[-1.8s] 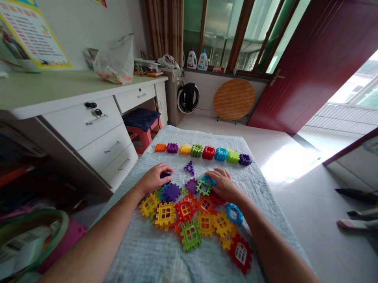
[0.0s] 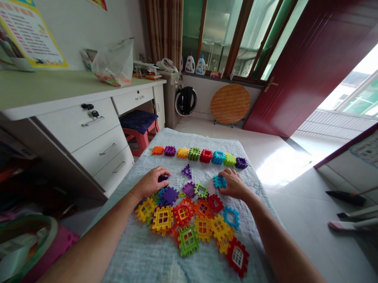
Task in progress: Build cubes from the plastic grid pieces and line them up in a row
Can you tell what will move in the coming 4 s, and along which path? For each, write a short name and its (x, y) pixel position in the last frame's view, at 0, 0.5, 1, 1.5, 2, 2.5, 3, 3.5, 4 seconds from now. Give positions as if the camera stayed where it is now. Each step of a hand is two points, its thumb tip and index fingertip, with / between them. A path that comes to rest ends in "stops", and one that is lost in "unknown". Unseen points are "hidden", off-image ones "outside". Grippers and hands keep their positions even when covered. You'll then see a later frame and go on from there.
light blue grid piece: (220, 182) (222, 153) stops
dark purple solid square piece: (169, 196) (169, 196) (169, 196) (169, 196) (169, 196) (171, 195) (197, 197) (209, 207) (211, 200)
yellow window grid piece: (163, 219) (163, 219) (163, 219) (163, 219) (163, 219) (164, 220) (173, 212) (185, 201) (185, 201)
orange grid piece: (203, 208) (203, 208) (203, 208) (203, 208) (203, 208) (205, 200) (217, 185) (220, 188) (222, 184)
red window grid piece: (215, 204) (215, 204) (215, 204) (215, 204) (217, 193) (223, 192) hidden hidden hidden
left hand: (169, 181)/(171, 178) (169, 182)/(171, 178) (169, 181)/(171, 178) (170, 181)/(171, 178) (170, 179)/(171, 176) (163, 246)/(178, 200) (186, 210)/(199, 205) (209, 255)/(218, 236) (194, 221)/(204, 221)
right hand: (220, 190)/(217, 177) (223, 157)/(221, 149) (222, 158)/(219, 149) (224, 192)/(222, 187) (211, 202)/(212, 191) (200, 209)/(195, 190) (215, 185)/(210, 180) (224, 180)/(222, 173) (219, 188)/(217, 181)

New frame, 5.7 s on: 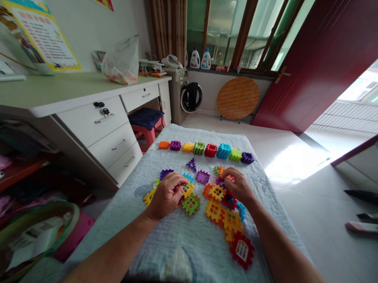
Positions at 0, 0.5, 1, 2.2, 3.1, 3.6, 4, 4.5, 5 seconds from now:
orange grid piece: (225, 175) (227, 175) (222, 180) (194, 181) (194, 173) (200, 178) (206, 181) (199, 174) (195, 173)
orange grid piece: (209, 191) (209, 191) (209, 191) (209, 191) (208, 196) (209, 188) (207, 185) (202, 178) (197, 176)
yellow window grid piece: (214, 211) (214, 211) (214, 211) (214, 211) (214, 211) (215, 203) (212, 202) (213, 187) (214, 181)
left hand: (181, 185)/(188, 186) (183, 187)/(190, 188) (194, 190)/(196, 185) (194, 185)/(195, 183) (197, 177)/(205, 169) (206, 186)/(206, 171) (212, 189)/(210, 172) (202, 180)/(203, 166) (196, 175)/(198, 163)
right hand: (227, 179)/(222, 180) (226, 177)/(224, 169) (221, 174)/(216, 172) (221, 190)/(216, 185) (211, 188)/(208, 190) (214, 181)/(212, 182) (213, 181)/(210, 183) (208, 188)/(208, 173) (209, 185)/(209, 187)

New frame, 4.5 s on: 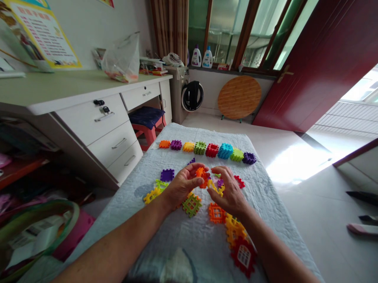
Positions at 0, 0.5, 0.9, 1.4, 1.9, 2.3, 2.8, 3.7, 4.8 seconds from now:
orange grid piece: (200, 175) (197, 174) (204, 184) (203, 184) (206, 186) (203, 184) (162, 141) (167, 141) (164, 142)
orange grid piece: (204, 179) (199, 178) (206, 186) (204, 185) (207, 187) (204, 185) (164, 142) (167, 143) hidden
yellow window grid piece: (215, 189) (215, 182) (217, 193) (210, 204) (210, 204) (210, 204) (210, 204) (210, 204) (211, 199)
left hand: (204, 181)/(204, 167) (198, 176)/(199, 163) (212, 198)/(205, 161) (212, 199)/(205, 161) (213, 200)/(208, 164) (206, 193)/(208, 166) (160, 148)/(165, 139) (162, 148)/(169, 143) (182, 215)/(193, 183)
right hand: (209, 189)/(210, 174) (211, 185)/(211, 188) (207, 193)/(205, 174) (207, 193)/(203, 175) (210, 195)/(205, 179) (211, 191)/(208, 176) (217, 183)/(213, 174) (220, 180)/(215, 172) (210, 208)/(205, 195)

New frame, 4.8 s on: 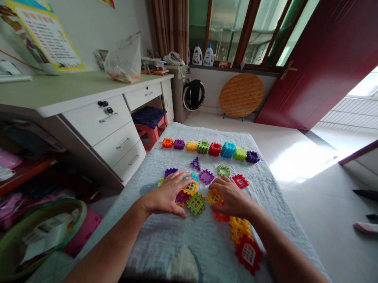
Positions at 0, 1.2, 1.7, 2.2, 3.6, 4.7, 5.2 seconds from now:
green window grid piece: (196, 204) (196, 204) (202, 197) (204, 208) stops
yellow window grid piece: (191, 187) (188, 180) (187, 177) stops
yellow window grid piece: (216, 197) (230, 186) (231, 184) (233, 177) (221, 178) (216, 181) (215, 181)
left hand: (187, 213)/(197, 182) (193, 181)/(197, 167) (202, 203)/(208, 191) (214, 228)/(207, 211) (195, 185)/(196, 188) (187, 175)/(188, 176) (163, 159)/(163, 159)
right hand: (214, 207)/(209, 193) (229, 195)/(224, 179) (230, 189)/(224, 174) (228, 180)/(227, 167) (219, 182)/(220, 169) (212, 186)/(213, 171) (211, 186)/(212, 171)

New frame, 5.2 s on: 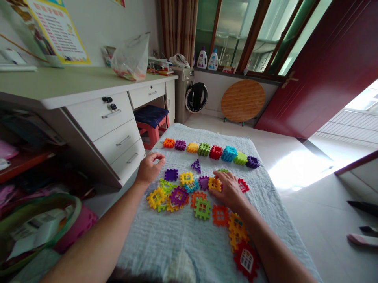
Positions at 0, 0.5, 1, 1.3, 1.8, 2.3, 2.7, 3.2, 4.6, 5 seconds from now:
yellow window grid piece: (215, 185) (215, 185) (206, 157) (192, 146) stops
purple window grid piece: (179, 197) (179, 197) (179, 197) (179, 197) (179, 197) (179, 197) (179, 197) (180, 198) (203, 190) (203, 190)
light purple solid square piece: (204, 183) (204, 183) (204, 183) (204, 183) (204, 183) (204, 183) (204, 183) (204, 183) (205, 181) (213, 180)
left hand: (164, 159)/(164, 159) (166, 160)/(166, 160) (166, 160)/(167, 161) (166, 160)/(167, 160) (166, 160)/(167, 161) (166, 160)/(167, 161) (168, 163)/(170, 163) (169, 167)/(171, 166) stops
right hand: (211, 189)/(212, 174) (211, 193)/(211, 178) (202, 163)/(203, 153) (190, 149)/(194, 141) (189, 151)/(193, 144) (189, 149)/(192, 141) (205, 187)/(201, 180) (184, 207)/(177, 203) (215, 184)/(208, 184) (218, 178)/(215, 173)

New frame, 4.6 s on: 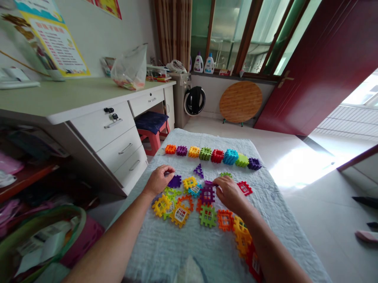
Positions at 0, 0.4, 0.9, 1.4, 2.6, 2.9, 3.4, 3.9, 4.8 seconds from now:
purple window grid piece: (207, 195) (207, 195) (207, 195) (207, 196) (213, 191) (214, 192) (194, 165) (184, 147) (184, 149)
light purple solid square piece: (209, 186) (217, 184) (218, 185) (208, 194) (214, 190) (215, 190) (194, 163) (184, 146) (184, 148)
left hand: (173, 174)/(175, 173) (174, 174)/(175, 173) (174, 174)/(175, 173) (174, 175)/(175, 174) (214, 198)/(216, 184) (212, 197)/(213, 189) (192, 171)/(196, 161) (181, 150)/(185, 145) (178, 168)/(181, 160)
right hand: (219, 189)/(212, 188) (221, 182)/(218, 177) (219, 192)/(214, 179) (209, 202)/(203, 190) (237, 170)/(237, 165) (241, 171)/(239, 168) (248, 170)/(247, 169) (250, 171)/(249, 169) (245, 172)/(243, 170)

